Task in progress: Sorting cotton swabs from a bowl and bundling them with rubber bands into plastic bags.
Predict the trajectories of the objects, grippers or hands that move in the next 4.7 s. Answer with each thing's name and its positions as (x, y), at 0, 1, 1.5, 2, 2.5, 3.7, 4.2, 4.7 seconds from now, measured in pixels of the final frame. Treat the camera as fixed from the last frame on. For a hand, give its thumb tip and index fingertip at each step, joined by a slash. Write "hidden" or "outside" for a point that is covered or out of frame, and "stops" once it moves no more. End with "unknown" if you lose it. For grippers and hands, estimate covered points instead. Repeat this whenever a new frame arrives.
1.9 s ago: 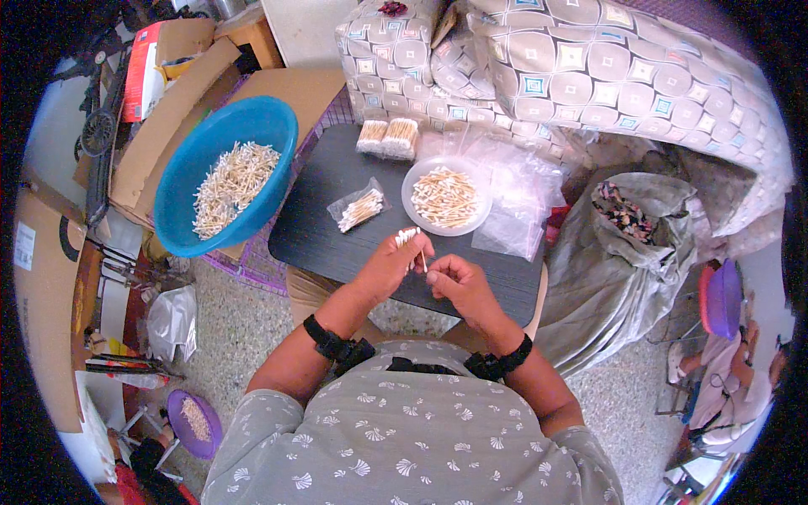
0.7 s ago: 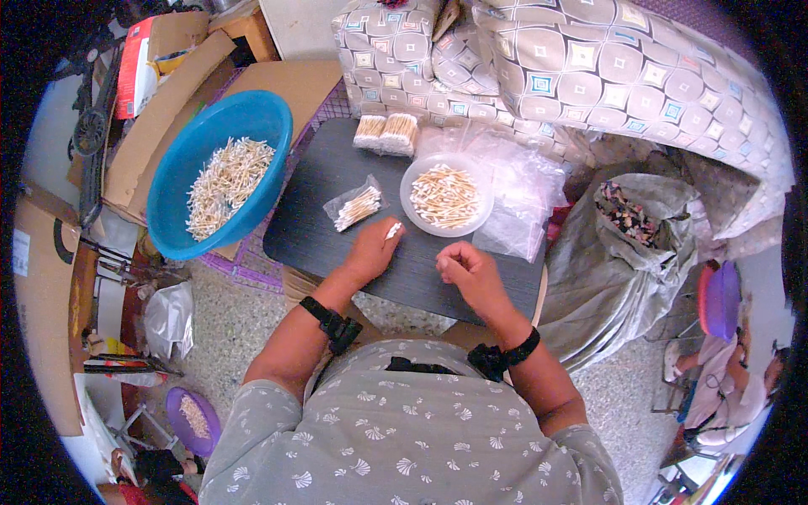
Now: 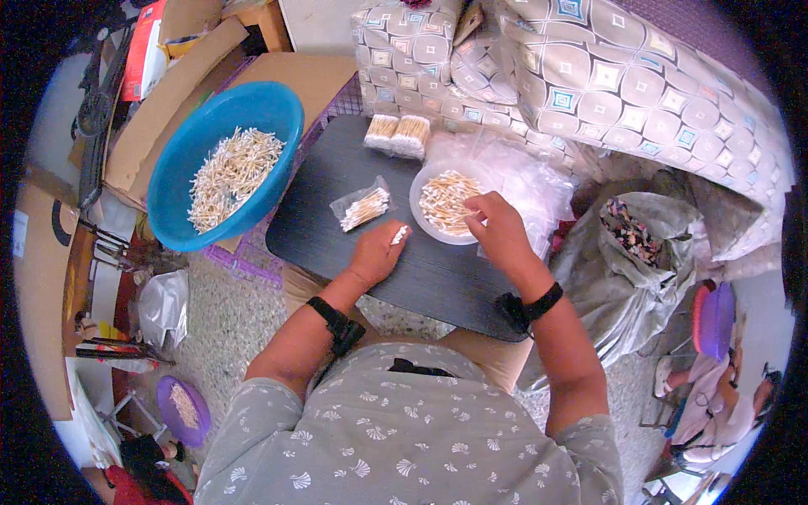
bunch of cotton swabs: (399, 236) (400, 236) (401, 233) (410, 227) (411, 240) (411, 243) (411, 249) (420, 251)
left hand: (406, 236)/(404, 231) (405, 236)/(406, 230) (406, 234)/(405, 228) (427, 223)/(436, 231) (437, 242)/(445, 252) (437, 250)/(438, 252) (439, 252)/(445, 260) (439, 252)/(444, 266)
right hand: (470, 220)/(470, 207) (464, 215)/(466, 211) (471, 203)/(471, 198) (443, 246)/(444, 218) (436, 269)/(431, 267) (443, 269)/(447, 269) (435, 276)/(438, 275) (433, 277)/(440, 274)

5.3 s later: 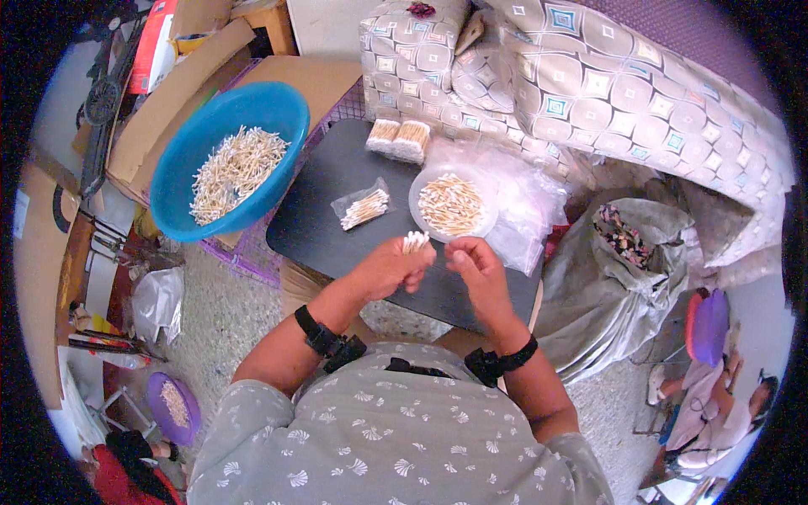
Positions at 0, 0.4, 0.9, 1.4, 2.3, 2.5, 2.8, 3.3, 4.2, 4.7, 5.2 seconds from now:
bunch of cotton swabs: (414, 244) (434, 285) (425, 282) (425, 291) (426, 279) (443, 275) (438, 280) (437, 278) (421, 271) (410, 237) (410, 237)
small clear plastic bag partly filled with cotton swabs: (362, 205) (362, 205) (362, 205) (362, 205) (362, 205) (381, 199) (364, 210) (368, 242) (361, 248) (380, 251) (390, 251)
left hand: (431, 249)/(428, 264) (450, 308)/(436, 305) (443, 312)/(443, 302) (440, 310)/(442, 299) (421, 277)/(415, 284) (377, 211)/(378, 197) (363, 199)/(365, 185) (367, 220)/(387, 209) (375, 230)/(373, 231) (379, 238)/(378, 236) (383, 241)/(383, 235)
right hand: (455, 255)/(452, 248) (435, 273)/(417, 263) (438, 297)/(430, 268) (437, 291)/(436, 283) (438, 280)/(434, 278) (455, 274)/(450, 271) (452, 278)/(448, 277) (451, 277)/(447, 275) (435, 275)/(433, 269) (426, 243)/(425, 237) (426, 240)/(424, 234)

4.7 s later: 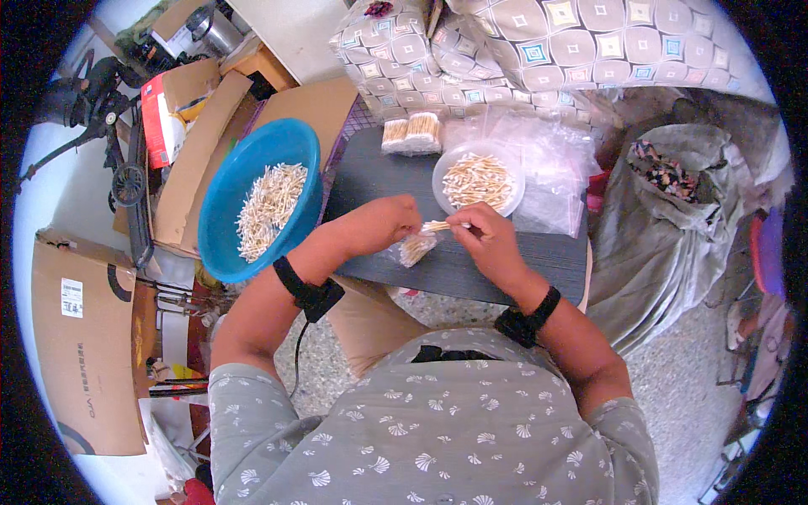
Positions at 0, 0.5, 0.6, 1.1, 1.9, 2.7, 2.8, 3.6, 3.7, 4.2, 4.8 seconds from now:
small clear plastic bag partly filled with cotton swabs: (415, 246) (424, 244) (424, 244) (430, 244) (429, 241) (419, 244) (419, 244) (390, 218) (386, 213) (400, 197) (400, 187)
left hand: (412, 234)/(412, 232) (416, 236)/(414, 231) (416, 236)/(416, 230) (421, 236)/(423, 230) (421, 234)/(421, 227) (415, 232)/(415, 226) (415, 232)/(415, 226) (383, 205)/(383, 199) (380, 196)/(380, 192) (410, 173)/(412, 170) (403, 218)/(403, 202)
right hand: (457, 228)/(454, 223) (458, 225)/(455, 220) (458, 228)/(455, 222) (459, 232)/(457, 226) (444, 244)/(441, 218) unknown

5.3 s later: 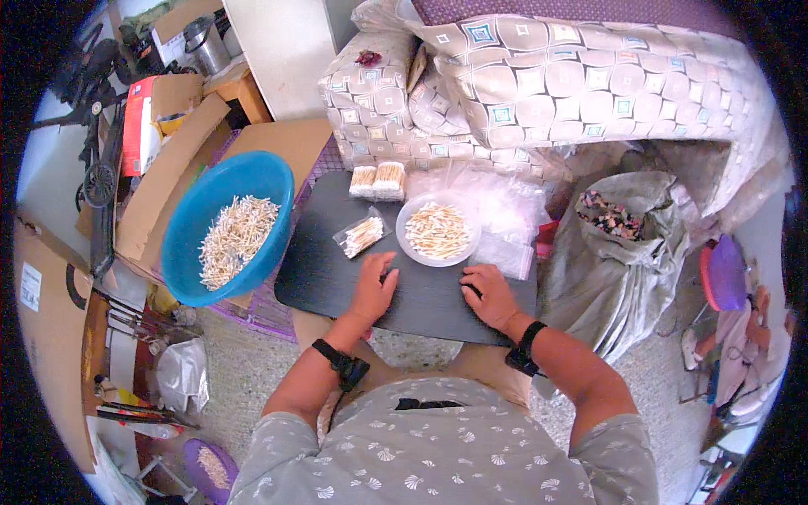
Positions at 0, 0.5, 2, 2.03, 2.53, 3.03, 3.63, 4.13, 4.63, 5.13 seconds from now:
left hand: (395, 272)/(392, 256) (410, 237)/(411, 219) (518, 278)/(525, 283) (517, 279)/(525, 284) (503, 273)/(508, 274) (430, 231)/(430, 216) (483, 270)/(495, 279) (495, 272)/(502, 280) (474, 270)/(483, 275) (438, 241)/(440, 229)
right hand: (467, 290)/(468, 281) (482, 264)/(474, 267) (446, 212)/(445, 208) (447, 203)/(445, 199) (466, 173)/(458, 170) (451, 204)/(447, 199) (450, 188)/(444, 184) (466, 167)/(456, 162) (474, 163)/(462, 159) (455, 206)/(450, 200)

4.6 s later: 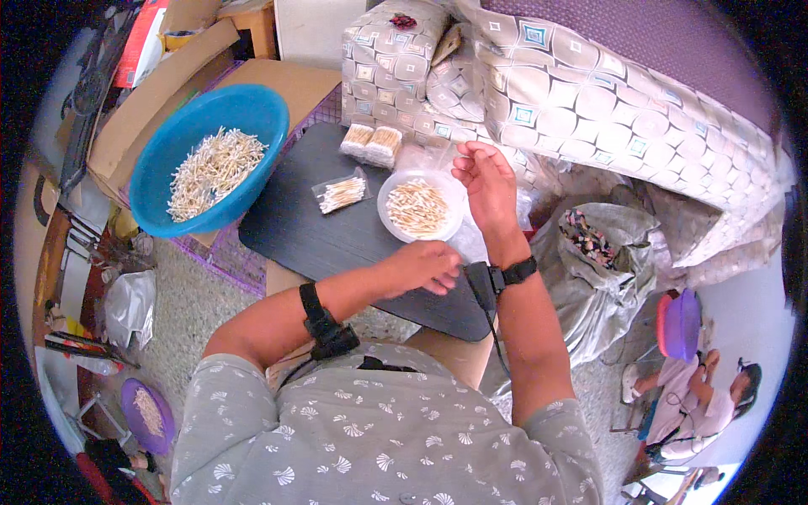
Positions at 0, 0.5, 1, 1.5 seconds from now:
left hand: (454, 255)/(460, 262) (422, 218)/(426, 207) (424, 210)/(428, 192) (421, 207)/(421, 196)
right hand: (482, 152)/(472, 145) (448, 188)/(445, 181) (437, 206)/(435, 192) (427, 202)/(428, 197)

